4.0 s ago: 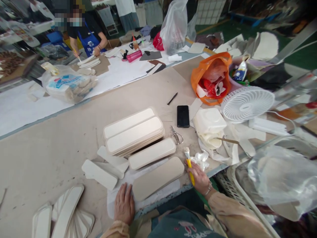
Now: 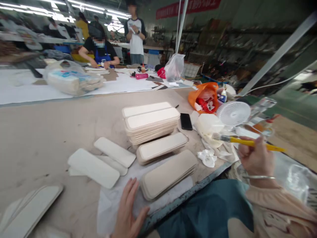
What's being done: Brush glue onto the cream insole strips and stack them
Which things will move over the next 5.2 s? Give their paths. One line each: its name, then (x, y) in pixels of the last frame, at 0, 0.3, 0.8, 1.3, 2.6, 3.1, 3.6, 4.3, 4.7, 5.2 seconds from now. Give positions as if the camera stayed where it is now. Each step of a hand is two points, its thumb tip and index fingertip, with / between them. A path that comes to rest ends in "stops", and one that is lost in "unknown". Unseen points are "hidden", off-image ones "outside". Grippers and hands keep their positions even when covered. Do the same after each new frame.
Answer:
yellow-handled glue brush: hidden (191, 162) (167, 177) (182, 167) (187, 170) (210, 157) (183, 180) (199, 162) (210, 163) (204, 173)
left hand: (144, 206)/(138, 184) (158, 202)/(145, 175) (157, 199)/(146, 174) (155, 195)/(146, 175) (155, 194)/(148, 175) (155, 193)/(149, 175) (154, 193)/(146, 173) stops

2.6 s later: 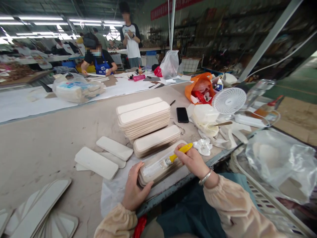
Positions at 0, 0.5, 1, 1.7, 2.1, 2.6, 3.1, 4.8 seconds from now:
yellow-handled glue brush: (176, 155) (200, 142) (173, 165) (188, 148) (198, 147) (192, 157) (187, 164) (211, 139)
thin cream insole strip: (97, 163) (97, 163) (97, 163) (97, 163) (97, 163) (97, 163) (97, 163) (118, 163)
left hand: (150, 180)/(142, 163) (150, 179)/(143, 163) (149, 179)/(141, 162) (149, 180)/(139, 162) (149, 180)/(140, 162) (149, 179)/(141, 163) (148, 179)/(140, 162) (102, 182)/(96, 179)
right hand: (176, 150)/(176, 154) (197, 140)/(196, 143) (170, 164)/(171, 166) (186, 144)/(184, 149) (195, 147)/(193, 146) (190, 157)/(187, 157) (184, 163)/(181, 164) (209, 144)/(205, 140)

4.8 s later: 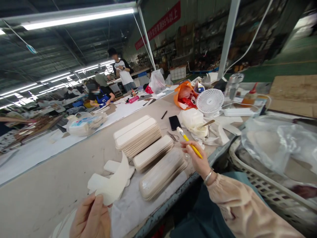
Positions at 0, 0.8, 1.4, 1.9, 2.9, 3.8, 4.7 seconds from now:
yellow-handled glue brush: (189, 142) (186, 146) (179, 147) (178, 149) (184, 150) (185, 143) (189, 143)
thin cream insole strip: (116, 182) (158, 168) (159, 170) (160, 170) (159, 171) (163, 167) (174, 180)
beige rounded backing strip: (161, 172) (161, 172) (161, 172) (161, 172) (161, 172) (164, 169) (173, 182)
left hand: (99, 197)/(97, 197) (137, 181)/(135, 180) (142, 183)/(142, 188) (142, 183)/(140, 182) (143, 183)/(140, 179) (155, 172)/(155, 165) (173, 183)/(170, 187)
right hand: (188, 147)/(185, 144) (179, 153)/(185, 148) (174, 155)/(175, 150) (175, 156)/(174, 152) (178, 156)/(180, 152) (180, 149)/(187, 146) (183, 149)/(189, 146)

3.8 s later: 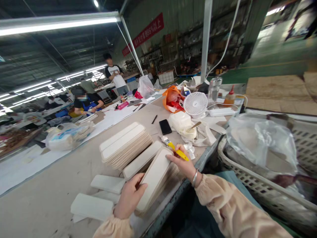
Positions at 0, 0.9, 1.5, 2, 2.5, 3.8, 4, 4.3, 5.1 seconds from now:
yellow-handled glue brush: (174, 148) (178, 148) (181, 149) (174, 147) (161, 137) (197, 129) (196, 128) (198, 126) (199, 127)
thin cream insole strip: (154, 177) (166, 190) (168, 185) (159, 185) (141, 159) stops
beige rounded backing strip: (155, 178) (166, 191) (168, 187) (158, 186) (141, 161) stops
left hand: (146, 183)/(147, 175) (165, 194)/(163, 198) (168, 212)/(169, 207) (152, 208)/(154, 201) (125, 168)/(122, 167) (142, 208)/(133, 192) unknown
right hand: (169, 156)/(177, 151) (172, 155)/(178, 151) (173, 153)/(180, 150) (168, 152)/(174, 149) (156, 142)/(159, 140) (192, 127)/(194, 128) (190, 128)/(193, 129) (195, 123)/(197, 128) (196, 124)/(197, 127)

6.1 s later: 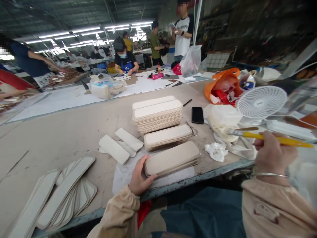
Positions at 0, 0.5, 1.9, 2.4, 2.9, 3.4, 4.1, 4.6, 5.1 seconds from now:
yellow-handled glue brush: (265, 138) (167, 158) (192, 149) (169, 161) (199, 148) (216, 143) (207, 147) (224, 138) (223, 138)
left hand: (154, 174)/(148, 156) (155, 175)/(146, 155) (155, 174)/(147, 156) (155, 174)/(146, 155) (155, 173)/(148, 156) (154, 172)/(147, 155) (154, 174)/(147, 156) (136, 164)/(133, 153) (126, 160)/(124, 155)
right hand: (261, 133)/(258, 135) (168, 154)/(168, 157) (191, 144)/(190, 150) (168, 156)/(169, 163) (198, 144)/(200, 155) (216, 138)/(214, 148) (207, 142)/(208, 150) (224, 134)/(222, 138) (224, 134)/(222, 136)

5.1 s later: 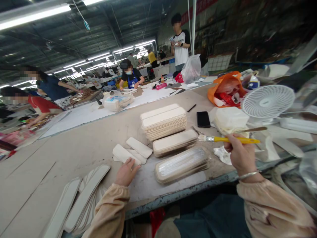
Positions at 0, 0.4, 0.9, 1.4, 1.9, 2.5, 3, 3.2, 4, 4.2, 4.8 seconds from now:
yellow-handled glue brush: (228, 139) (229, 136) (217, 137) (220, 137) (221, 137) (211, 139) (210, 141) (213, 141) (209, 145) (208, 145) (213, 141)
thin cream insole strip: (126, 155) (123, 152) (166, 158) (181, 159) (180, 153) (179, 159) (178, 162) stops
left hand: (138, 166)/(136, 161) (126, 160)/(126, 159) (146, 159)/(144, 158) (154, 156)/(152, 157) (160, 162)/(155, 159) (161, 165)/(155, 160) (163, 167)/(156, 160) (163, 167)/(156, 161) (162, 167)/(158, 163) stops
right hand: (228, 135)/(227, 138) (230, 135)/(225, 133) (214, 144)/(214, 140) (209, 150)/(219, 143) (208, 142)/(218, 141) (201, 147)/(206, 145) (203, 150)/(205, 146) (205, 148)/(208, 144) (202, 151)/(205, 147) (202, 152)/(204, 147) (204, 149)/(210, 145)

